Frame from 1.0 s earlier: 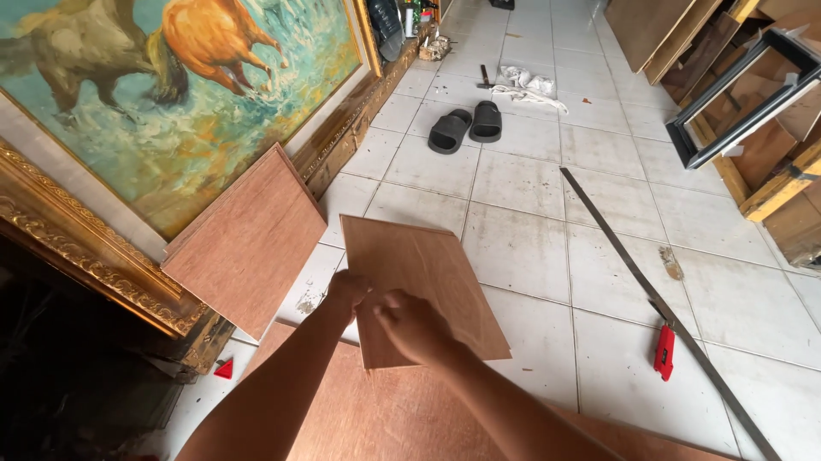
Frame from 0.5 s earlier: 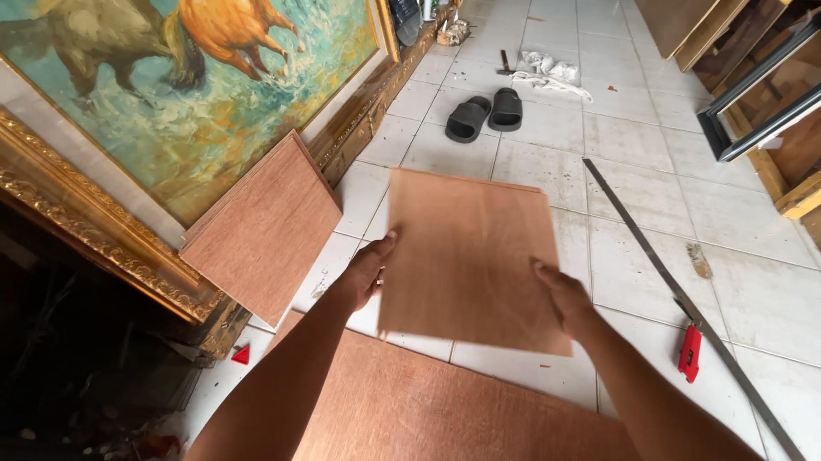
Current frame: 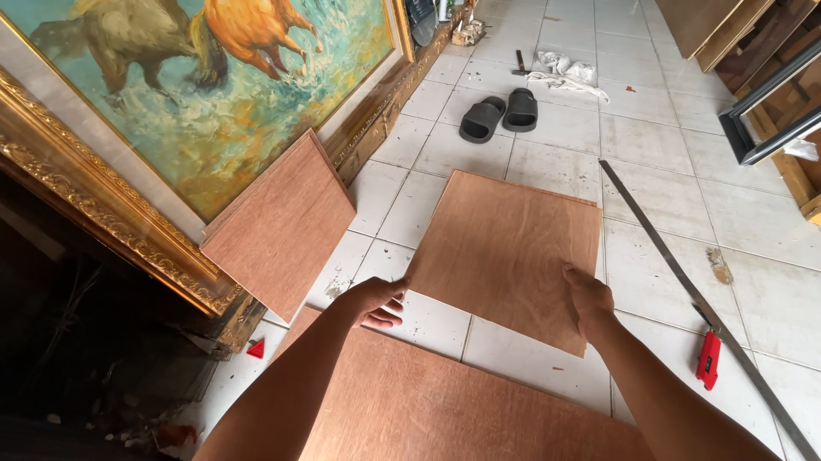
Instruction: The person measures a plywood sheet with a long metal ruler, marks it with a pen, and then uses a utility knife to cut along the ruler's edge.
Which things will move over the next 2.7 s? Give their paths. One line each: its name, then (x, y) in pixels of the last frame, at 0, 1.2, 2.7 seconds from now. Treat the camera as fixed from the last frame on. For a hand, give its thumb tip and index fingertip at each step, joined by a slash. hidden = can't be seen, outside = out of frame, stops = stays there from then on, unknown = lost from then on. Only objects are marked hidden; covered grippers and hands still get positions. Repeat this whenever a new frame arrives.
small square plywood panel: (508, 256) (427, 229) (256, 202)
left hand: (413, 273)/(399, 298) (323, 268)/(334, 278) (209, 213)/(228, 212)
right hand: (561, 263)/(584, 281) (465, 212)/(468, 211) (251, 162)/(242, 186)

